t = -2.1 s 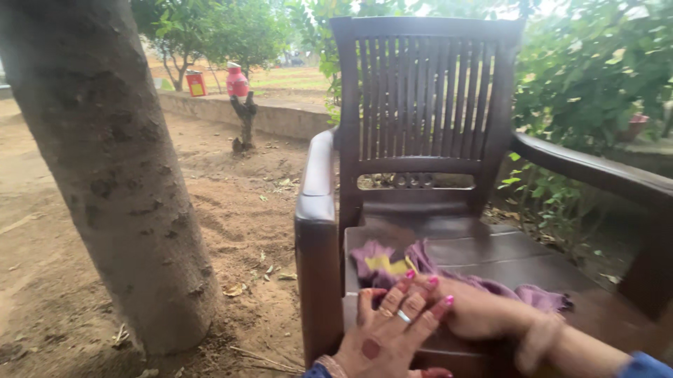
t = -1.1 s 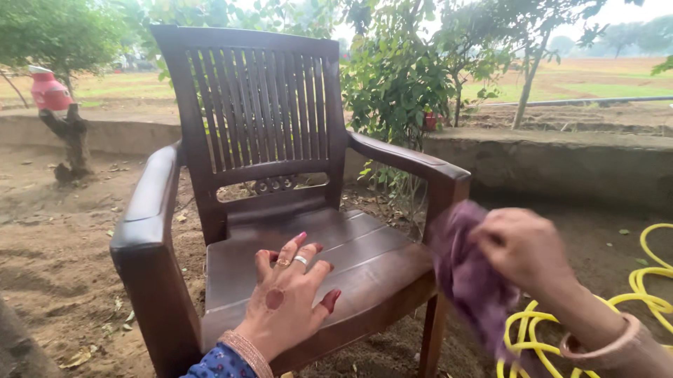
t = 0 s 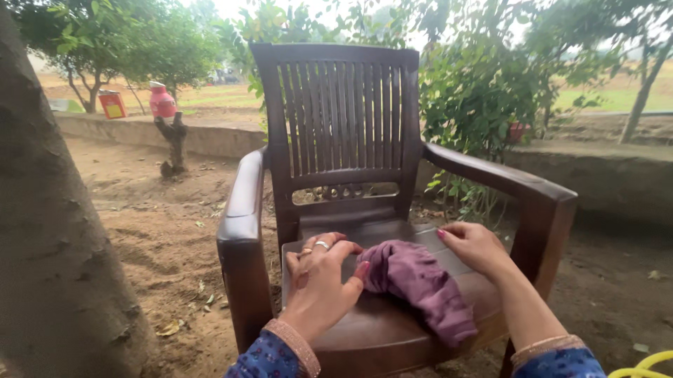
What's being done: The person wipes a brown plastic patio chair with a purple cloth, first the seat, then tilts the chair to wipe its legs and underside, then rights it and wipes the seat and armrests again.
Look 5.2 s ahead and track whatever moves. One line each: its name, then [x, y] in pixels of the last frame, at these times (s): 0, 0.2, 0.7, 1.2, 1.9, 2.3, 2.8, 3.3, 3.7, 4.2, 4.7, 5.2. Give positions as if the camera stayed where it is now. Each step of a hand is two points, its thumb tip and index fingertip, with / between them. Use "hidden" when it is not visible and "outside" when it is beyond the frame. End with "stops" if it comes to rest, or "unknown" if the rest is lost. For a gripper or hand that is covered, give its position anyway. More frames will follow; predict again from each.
purple cloth: [419, 286] [432, 292] [409, 299] [395, 288] [406, 315] [330, 287] [419, 312] [483, 277] [413, 301] [390, 304] [456, 267] [395, 274]
left hand: [362, 272]/[355, 253] [402, 276]/[381, 244] [416, 326]/[413, 292] [412, 311]/[400, 287] [417, 341]/[414, 310] [363, 307]/[350, 288] [371, 283]/[374, 265] [361, 304]/[357, 277] [354, 303]/[350, 274] [348, 299]/[342, 276] [351, 308]/[346, 273] [374, 304]/[355, 268]
right hand: [440, 234]/[443, 232] [451, 260]/[453, 255] [451, 266]/[452, 256] [447, 267]/[450, 257] [446, 267]/[449, 257] [449, 266]/[450, 257] [387, 266]/[377, 262] [455, 266]/[462, 243] [384, 299]/[381, 272] [354, 306]/[356, 275] [419, 269]/[427, 249] [382, 285]/[381, 266]

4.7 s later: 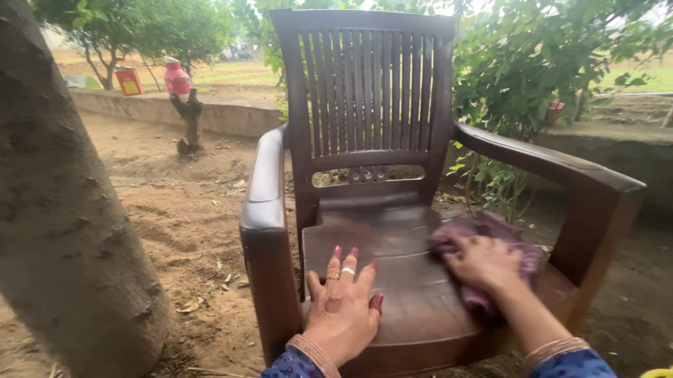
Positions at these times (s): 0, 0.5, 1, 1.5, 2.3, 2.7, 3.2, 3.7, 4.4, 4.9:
purple cloth: [486, 258] [421, 263] [405, 234] [457, 246] [332, 240] [322, 276] [318, 227] [296, 178] [279, 242] [302, 285]
left hand: [377, 298]/[371, 261] [403, 295]/[381, 257] [412, 306]/[394, 263] [414, 313]/[399, 267] [401, 311]/[397, 261] [412, 303]/[407, 250] [245, 214]/[256, 198] [247, 225]/[258, 204] [220, 229]/[260, 211] [218, 225]/[270, 210]
right hand: [446, 258]/[454, 237] [405, 273]/[404, 253] [374, 246]/[379, 226] [441, 255]/[436, 233] [329, 267]/[317, 248] [363, 309]/[350, 289] [308, 210]/[293, 171] [267, 163]/[268, 145] [267, 214]/[261, 176] [303, 278]/[309, 239]

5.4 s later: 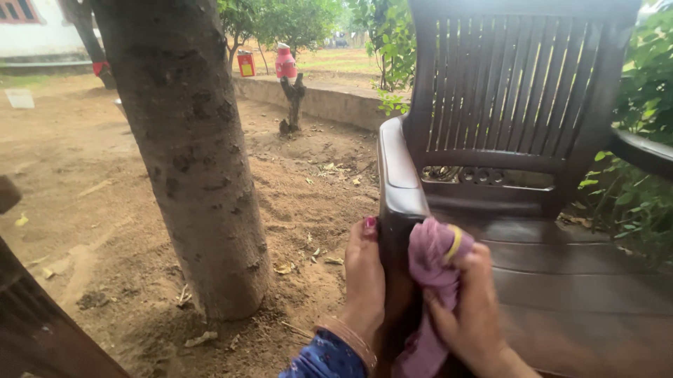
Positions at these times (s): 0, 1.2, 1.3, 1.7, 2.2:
purple cloth: [433, 289] [463, 224] [466, 227] [377, 238] [388, 323]
left hand: [367, 220]/[385, 220] [499, 241]/[443, 184] [505, 247]/[444, 192] [355, 199]/[348, 181] [373, 331]/[370, 298]
right hand: [429, 285]/[446, 254] [505, 231]/[463, 221] [491, 233]/[473, 212] [484, 201]/[462, 176] [457, 240]/[458, 210]

